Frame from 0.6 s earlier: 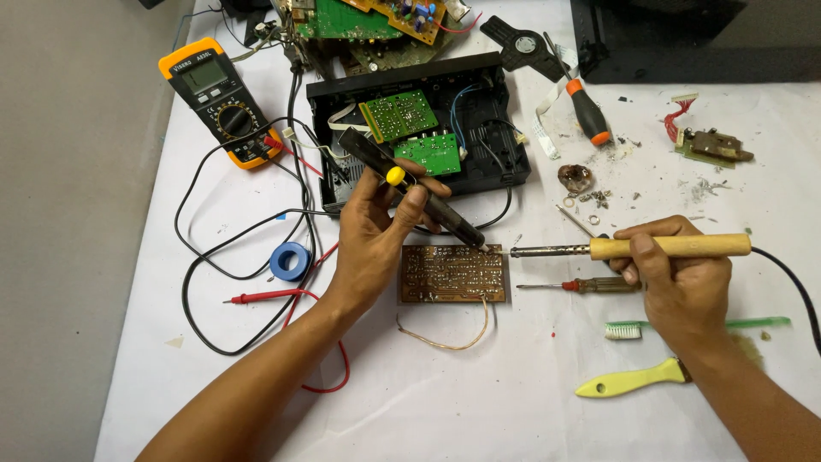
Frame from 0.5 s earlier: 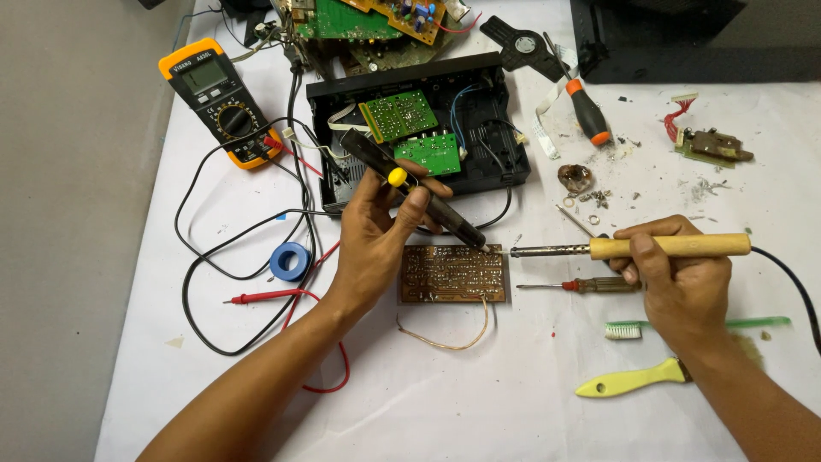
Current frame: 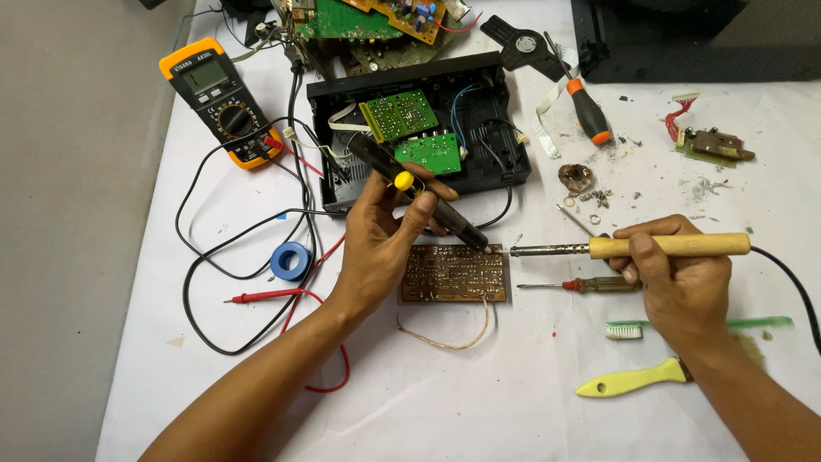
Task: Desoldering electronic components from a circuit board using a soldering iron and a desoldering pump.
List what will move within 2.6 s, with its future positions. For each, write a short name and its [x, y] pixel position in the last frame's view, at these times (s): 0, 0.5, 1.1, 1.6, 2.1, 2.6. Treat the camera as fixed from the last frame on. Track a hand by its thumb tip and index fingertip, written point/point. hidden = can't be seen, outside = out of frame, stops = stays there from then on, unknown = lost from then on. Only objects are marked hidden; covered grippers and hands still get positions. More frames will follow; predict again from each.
black and yellow desoldering pump: [419, 193] [422, 196] [386, 173] [292, 146] [320, 153] [337, 153]
wooden-handled soldering iron: [629, 248] [627, 247] [651, 240] [656, 234] [650, 234] [633, 246]
left hand: [431, 197]/[428, 179] [435, 201]/[432, 183] [395, 173]/[390, 155] [175, 111]/[297, 166] [320, 146]/[332, 165] [337, 154]/[340, 143]
right hand: [638, 232]/[624, 241] [636, 233]/[624, 241] [674, 224]/[658, 235] [681, 218]/[662, 230] [672, 219]/[655, 229] [642, 230]/[635, 236]

